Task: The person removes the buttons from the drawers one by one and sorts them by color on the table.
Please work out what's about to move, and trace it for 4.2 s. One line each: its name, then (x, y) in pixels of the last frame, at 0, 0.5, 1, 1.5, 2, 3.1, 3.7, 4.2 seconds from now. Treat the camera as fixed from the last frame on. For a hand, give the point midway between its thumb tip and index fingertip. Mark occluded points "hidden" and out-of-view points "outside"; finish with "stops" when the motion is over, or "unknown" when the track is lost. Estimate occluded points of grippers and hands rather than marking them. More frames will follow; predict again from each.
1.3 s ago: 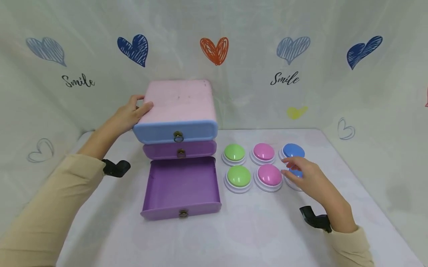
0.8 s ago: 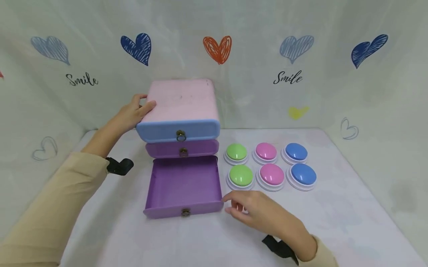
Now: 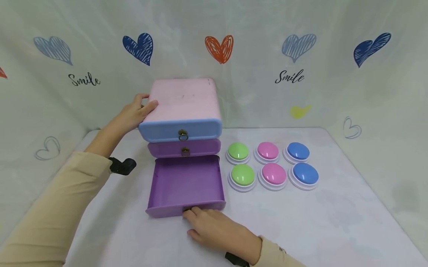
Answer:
purple plastic drawer: (186, 188) (186, 187) (186, 187) (185, 185) (184, 178) (185, 168) (185, 163) (185, 162)
right hand: (183, 228) (185, 226) (188, 219) (185, 217) (183, 205) (182, 181) (183, 173) (183, 173)

